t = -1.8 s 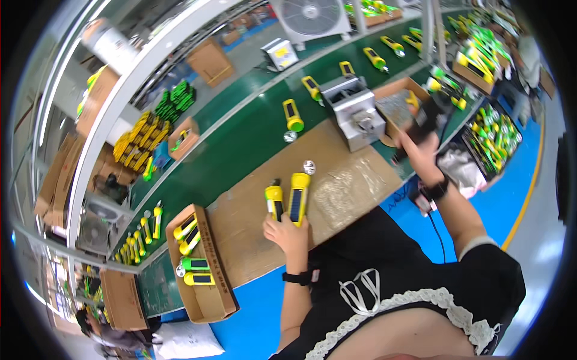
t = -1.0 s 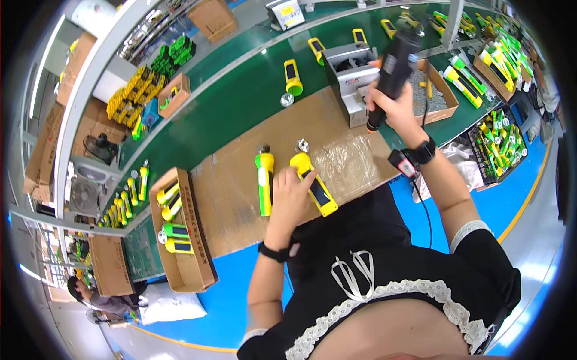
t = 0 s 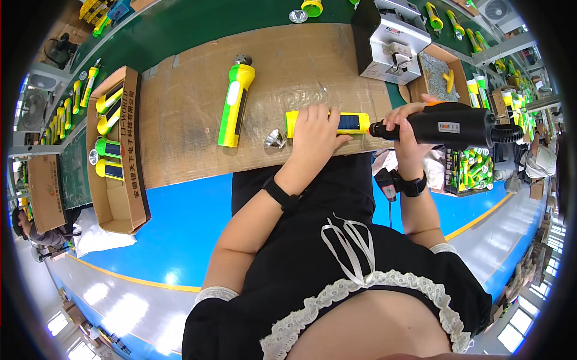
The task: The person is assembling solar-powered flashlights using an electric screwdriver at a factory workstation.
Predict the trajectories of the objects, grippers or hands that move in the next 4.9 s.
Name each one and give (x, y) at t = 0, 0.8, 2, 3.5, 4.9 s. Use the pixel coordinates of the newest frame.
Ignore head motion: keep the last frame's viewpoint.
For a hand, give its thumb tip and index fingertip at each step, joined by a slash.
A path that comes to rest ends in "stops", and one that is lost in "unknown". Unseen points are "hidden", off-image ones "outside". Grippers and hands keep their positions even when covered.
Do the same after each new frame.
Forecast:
black electric screwdriver: (442, 126) (490, 74) (448, 98) (416, 83) (451, 101)
yellow-green solar flashlight: (327, 123) (327, 123) (321, 135) stops
right hand: (398, 118)/(422, 94) (458, 53)/(482, 40) (403, 94)/(422, 64) (378, 90)/(392, 69) (408, 95)/(436, 56)

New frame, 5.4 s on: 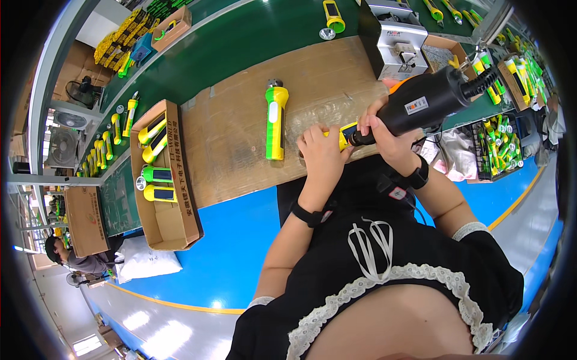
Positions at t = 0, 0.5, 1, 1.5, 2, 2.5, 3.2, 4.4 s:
black electric screwdriver: (417, 106) (388, 110) (367, 93) (442, 54) (443, 25) (437, 29) (405, 77) (471, 48)
yellow-green solar flashlight: (343, 138) (335, 138) (354, 128) (361, 131) (364, 131) (366, 133) (355, 139) (359, 131)
left hand: (349, 149)/(338, 131) (341, 146)/(332, 129) (340, 141)/(328, 120) (346, 145)/(336, 123) (348, 146)/(336, 125) (350, 148)/(340, 127) (353, 147)/(344, 126) (260, 80)/(265, 53)
right hand: (368, 118)/(383, 78) (345, 128)/(356, 93) (335, 121)/(349, 91) (404, 72)/(412, 39) (419, 26)/(430, 21) (416, 36)/(421, 17) (368, 96)/(375, 58) (451, 42)/(456, 22)

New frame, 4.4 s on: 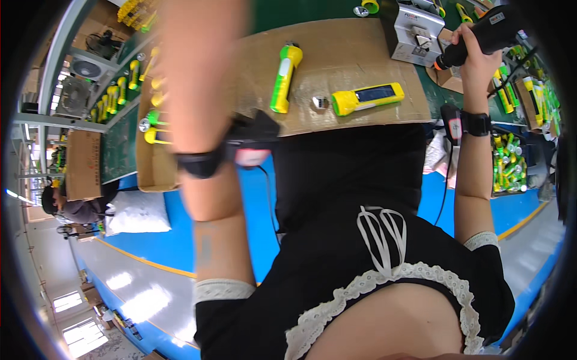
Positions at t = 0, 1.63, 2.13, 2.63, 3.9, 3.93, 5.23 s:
black electric screwdriver: (482, 38) (426, 39) (481, 83) (490, 104) (460, 103) (458, 102) (454, 86)
yellow-green solar flashlight: (368, 97) (368, 97) (367, 98) (368, 63) outside stops
yellow-green solar flashlight: (285, 78) (285, 78) (285, 78) (285, 78) (285, 78) (286, 78) (346, 90)
right hand: (463, 28)/(470, 14) (396, 42)/(401, 11) (449, 77)/(465, 50) (455, 93)/(479, 74) (432, 96)/(447, 84) (432, 95)/(447, 83) (415, 72)/(440, 59)

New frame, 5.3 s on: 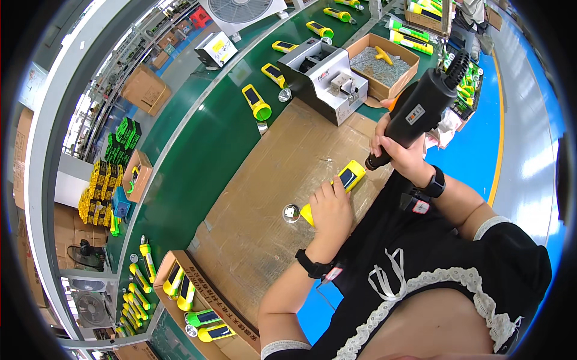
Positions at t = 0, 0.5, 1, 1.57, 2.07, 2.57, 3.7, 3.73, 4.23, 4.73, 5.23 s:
black electric screwdriver: (416, 114) (400, 124) (390, 125) (394, 128) (387, 27) (355, 32) (355, 105) (354, 105) (367, 96) (359, 27) (400, 97)
yellow-green solar flashlight: (334, 192) (334, 192) (336, 192) (333, 192) (333, 192) (334, 193) (335, 194) (335, 194) (337, 190) (348, 184) (348, 180)
left hand: (348, 194)/(335, 177) (348, 195)/(336, 179) (349, 196)/(336, 179) (350, 196)/(337, 178) (347, 196)/(333, 179) (348, 196)/(334, 177) (348, 196)/(333, 174) (348, 196)/(333, 174) (351, 196)/(338, 173) (340, 206)/(322, 197) (352, 193)/(335, 181)
right hand: (380, 140)/(381, 99) (368, 149)/(371, 113) (359, 156)/(359, 124) (362, 154)/(364, 122) (361, 44)/(366, 15) (344, 59)/(337, 30) (341, 140)/(330, 115) (341, 141)/(330, 117) (349, 133)/(331, 96) (342, 50)/(340, 24) (372, 130)/(364, 83)

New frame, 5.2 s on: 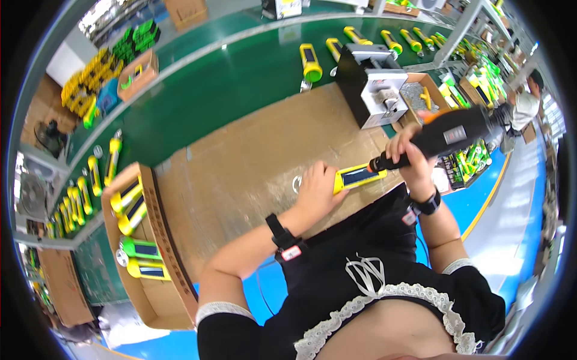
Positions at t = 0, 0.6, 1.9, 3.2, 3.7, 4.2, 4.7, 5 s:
black electric screwdriver: (442, 137) (419, 168) (415, 167) (446, 77) (423, 67) (448, 61) (441, 128) (423, 139)
left hand: (343, 191)/(334, 172) (347, 191)/(340, 172) (345, 191)/(338, 172) (334, 196)/(336, 172) (333, 196)/(335, 173) (326, 201)/(334, 176) (342, 193)/(333, 171) (343, 194)/(333, 171)
right hand: (408, 147)/(418, 108) (386, 170)/(406, 134) (382, 170)/(403, 135) (429, 74)/(435, 58) (403, 70)/(406, 54) (432, 54)/(436, 37) (424, 137)/(426, 96) (400, 151)/(405, 109)

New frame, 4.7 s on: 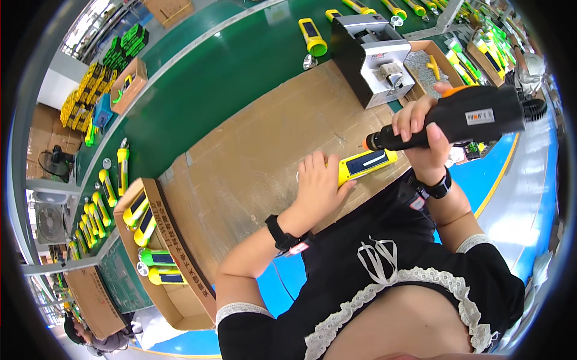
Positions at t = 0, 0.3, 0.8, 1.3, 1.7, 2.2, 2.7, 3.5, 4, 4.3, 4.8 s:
black electric screwdriver: (455, 119) (434, 133) (423, 135) (428, 129) (411, 128) (377, 111) (486, 107) (496, 151) (473, 159) (462, 162) (463, 139)
yellow-green solar flashlight: (359, 166) (353, 170) (353, 170) (354, 169) (354, 170) (351, 168) (332, 150) (280, 46) stops
yellow-green solar flashlight: (123, 170) (123, 170) (123, 170) (123, 170) (123, 170) (123, 170) (123, 170) (123, 170) (127, 163) (118, 165) (131, 89)
yellow-green solar flashlight: (107, 187) (107, 187) (107, 187) (107, 187) (107, 187) (107, 187) (107, 187) (107, 187) (113, 180) (111, 178) (114, 95)
left hand: (349, 183)/(338, 161) (351, 184)/(337, 161) (351, 182)/(337, 160) (352, 182)/(340, 162) (352, 182)/(338, 161) (343, 180)/(336, 161) (330, 179)/(315, 166) (148, 110)/(141, 115) (132, 176)/(125, 191) (130, 162)/(124, 174) (140, 106)/(129, 111)
right hand: (435, 132)/(435, 77) (406, 148)/(411, 95) (394, 149)/(402, 100) (398, 142)/(406, 98) (378, 142)/(383, 100) (342, 144)/(341, 111) (470, 129)/(455, 62) (477, 146)/(489, 132) (458, 87)/(466, 69) (463, 123)/(478, 110) (435, 143)/(456, 125)

